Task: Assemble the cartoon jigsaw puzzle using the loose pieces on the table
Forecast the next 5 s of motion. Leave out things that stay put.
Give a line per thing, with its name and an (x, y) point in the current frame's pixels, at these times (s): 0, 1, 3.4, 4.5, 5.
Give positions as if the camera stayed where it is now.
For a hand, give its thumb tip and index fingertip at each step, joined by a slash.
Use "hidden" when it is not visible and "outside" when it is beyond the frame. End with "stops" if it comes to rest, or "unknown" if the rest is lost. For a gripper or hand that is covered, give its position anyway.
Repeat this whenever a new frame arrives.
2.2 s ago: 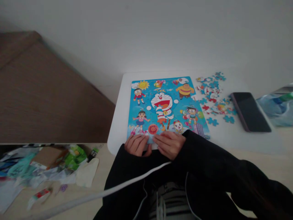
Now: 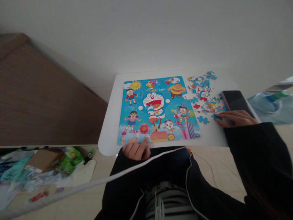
right hand: (217, 117)/(217, 113) (214, 117)/(211, 116) (226, 104)/(224, 97) (187, 78)/(188, 76) (191, 80)/(190, 79)

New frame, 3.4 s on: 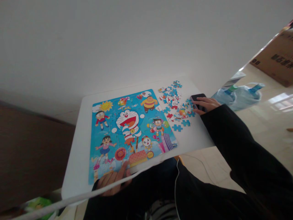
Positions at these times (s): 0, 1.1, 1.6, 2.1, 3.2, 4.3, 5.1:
pink and pale blue jigsaw piece: hidden hidden (163, 91) (162, 89) (131, 153) (128, 163) hidden
right hand: (194, 108)/(192, 102) (158, 90)/(159, 88) (163, 90)/(162, 90) (161, 91)/(161, 89) (135, 158)/(130, 151) (132, 159)/(129, 159) (183, 140)/(177, 137)

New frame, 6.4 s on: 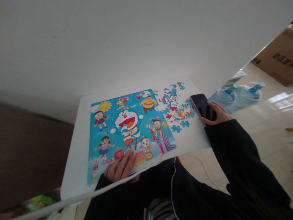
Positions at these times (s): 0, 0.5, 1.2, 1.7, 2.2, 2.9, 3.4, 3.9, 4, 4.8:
blue jigsaw piece with orange marks: hidden hidden hidden hidden hidden (177, 114) (174, 111) (135, 142) (133, 144) (135, 145)
left hand: (136, 168)/(134, 156) (137, 167)/(134, 155) (137, 167)/(134, 155) (132, 164)/(134, 160) (131, 164)/(135, 158) (133, 164)/(138, 158) (134, 168)/(133, 160) (133, 170)/(133, 160) (133, 168)/(133, 159) (135, 166)/(132, 156)
right hand: (200, 117)/(208, 101) (192, 117)/(191, 112) (184, 107)/(182, 102) (184, 105)/(182, 101) (166, 112)/(162, 107) (180, 121)/(174, 114) (175, 119)/(173, 112) (131, 143)/(136, 139) (130, 145)/(133, 141) (137, 146)/(133, 143)

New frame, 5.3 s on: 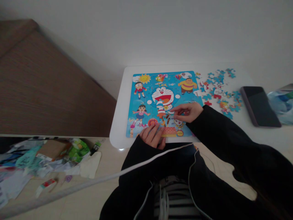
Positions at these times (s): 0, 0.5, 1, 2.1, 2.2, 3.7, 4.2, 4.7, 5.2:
blue jigsaw piece with orange marks: (170, 112) (160, 120) (160, 118) (163, 118) (163, 118) (158, 120) (162, 122) (167, 120) (170, 120)
left hand: (163, 137)/(163, 128) (164, 138)/(164, 129) (163, 136)/(163, 127) (162, 138)/(163, 127) (162, 138)/(163, 128) (162, 136)/(162, 129) (163, 136)/(162, 127) (168, 137)/(167, 127) (170, 136)/(168, 126)
right hand: (172, 117)/(168, 113) (166, 116)/(160, 118) (164, 117)/(158, 117) (166, 119)/(162, 117) (166, 119)/(162, 117) (161, 118)/(155, 119) (166, 127)/(162, 122) (172, 122)/(167, 118) (174, 121)/(170, 121)

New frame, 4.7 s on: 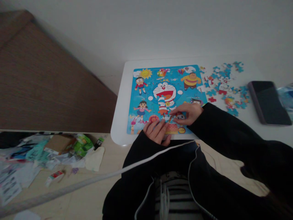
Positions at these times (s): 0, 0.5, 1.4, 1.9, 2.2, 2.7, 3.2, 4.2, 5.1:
blue jigsaw piece with orange marks: (169, 117) (171, 117) (174, 115) (174, 112) (174, 116) (170, 116) (170, 118) (174, 117) (172, 117)
left hand: (169, 134)/(168, 124) (171, 133)/(170, 123) (170, 134)/(169, 125) (173, 135)/(173, 124) (176, 134)/(175, 122) (174, 137)/(175, 128) (174, 136)/(175, 126) (171, 122)/(174, 120) (183, 139)/(175, 122)
right hand: (174, 118)/(168, 115) (176, 117)/(172, 118) (178, 114)/(174, 114) (177, 111)/(172, 111) (179, 114)/(175, 115) (174, 120)/(168, 112) (171, 120)/(167, 116) (179, 115)/(176, 115) (178, 121)/(173, 122)

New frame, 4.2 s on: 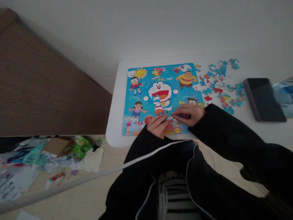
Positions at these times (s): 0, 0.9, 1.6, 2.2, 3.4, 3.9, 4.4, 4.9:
orange and blue jigsaw piece: hidden hidden hidden (228, 100) (159, 110) (161, 120) (160, 118) (159, 117)
left hand: (166, 123)/(170, 120) (179, 139)/(171, 122) (171, 138)/(171, 123) (163, 138)/(163, 130) (165, 138)/(162, 127) (166, 136)/(161, 124) (168, 135)/(162, 124) (169, 132)/(162, 123)
right hand: (175, 115)/(172, 115) (174, 121)/(169, 122) (255, 90)/(251, 89) (229, 97)/(237, 92) (158, 112)/(159, 111) (163, 119)/(163, 119) (163, 121)/(161, 122) (163, 122)/(162, 122)

